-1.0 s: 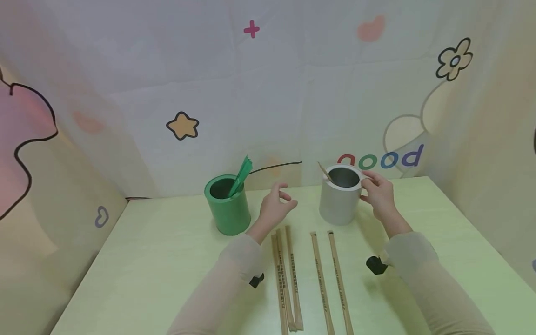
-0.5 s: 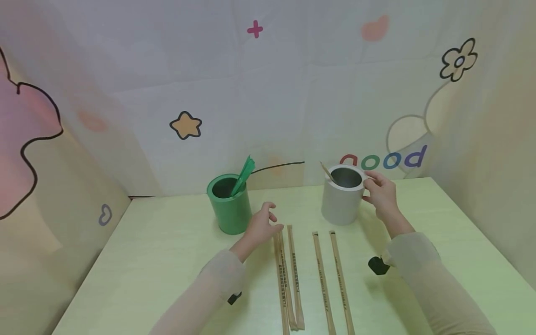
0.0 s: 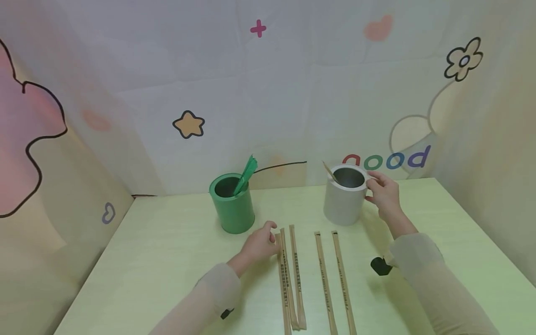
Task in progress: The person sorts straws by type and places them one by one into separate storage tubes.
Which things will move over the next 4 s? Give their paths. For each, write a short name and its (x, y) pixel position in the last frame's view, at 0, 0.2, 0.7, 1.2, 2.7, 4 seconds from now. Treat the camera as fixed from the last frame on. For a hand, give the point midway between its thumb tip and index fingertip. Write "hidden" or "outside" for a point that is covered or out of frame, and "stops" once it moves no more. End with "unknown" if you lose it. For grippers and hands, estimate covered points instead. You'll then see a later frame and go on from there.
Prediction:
brown paper-wrapped straw: (283, 282) (283, 282) (284, 282) (282, 281) (284, 275) (316, 193)
left hand: (281, 232) (281, 235) (284, 237) (283, 236) (288, 234) (300, 171)

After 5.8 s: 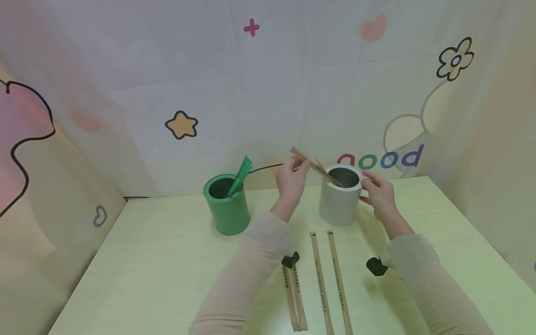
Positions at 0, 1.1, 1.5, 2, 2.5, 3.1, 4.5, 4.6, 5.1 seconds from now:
brown paper-wrapped straw: (288, 282) (288, 282) (288, 282) (288, 282) (288, 282) (288, 282) (281, 276) stops
left hand: (309, 161) (307, 178) (290, 186) (282, 204) (280, 218) (285, 236) (280, 239) stops

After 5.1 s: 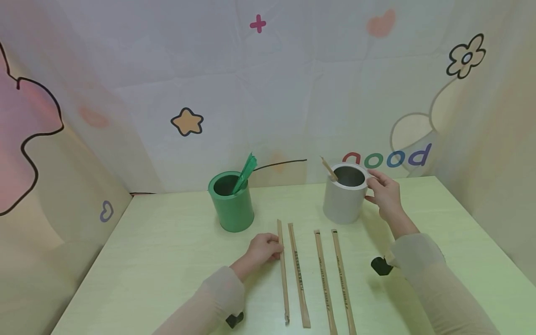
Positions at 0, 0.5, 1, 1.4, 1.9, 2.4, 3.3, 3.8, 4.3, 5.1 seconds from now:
brown paper-wrapped straw: (284, 272) (283, 261) (285, 242) (289, 215) (301, 176) (303, 155) (327, 169) (332, 174) (334, 174) hidden
left hand: (284, 239) (285, 230) (285, 214) (288, 191) (289, 161) (292, 149) (318, 162) (328, 171) (331, 177) (309, 190)

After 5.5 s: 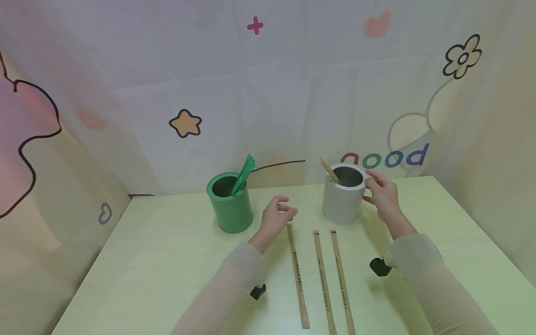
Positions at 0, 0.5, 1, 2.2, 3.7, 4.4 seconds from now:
brown paper-wrapped straw: (297, 275) (297, 275) (297, 275) (298, 273) (289, 256) (313, 220)
left hand: (295, 202) (290, 218) (291, 229) (296, 232) (294, 213) (306, 183)

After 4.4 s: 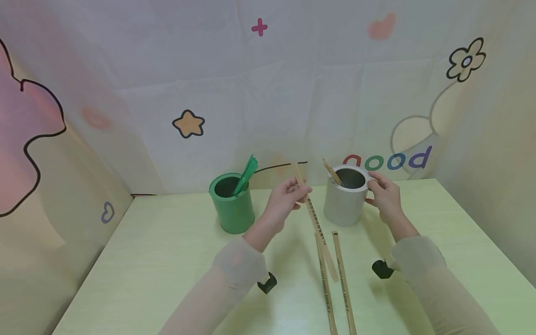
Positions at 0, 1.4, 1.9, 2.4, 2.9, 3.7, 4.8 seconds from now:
brown paper-wrapped straw: (316, 221) (309, 161) (327, 172) (333, 175) (334, 175) hidden hidden
left hand: (308, 184) (298, 150) (312, 160) (322, 167) (315, 172) (312, 198) (324, 237)

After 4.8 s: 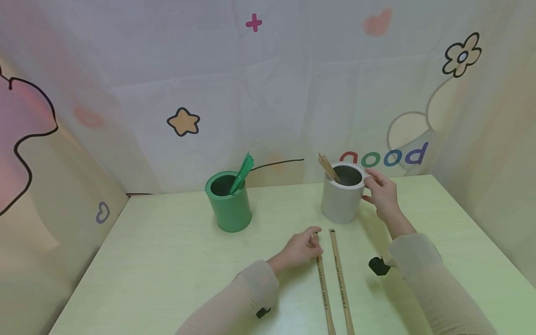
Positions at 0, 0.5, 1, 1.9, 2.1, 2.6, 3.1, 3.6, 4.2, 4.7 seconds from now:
brown paper-wrapped straw with black end mark: (322, 281) (322, 281) (324, 281) (316, 281) (316, 281) (308, 281) (307, 280) (303, 268) (312, 238) (312, 184)
left hand: (321, 234) (322, 239) (322, 245) (318, 245) (316, 244) (314, 245) (314, 250) (310, 236) (317, 205) (306, 162)

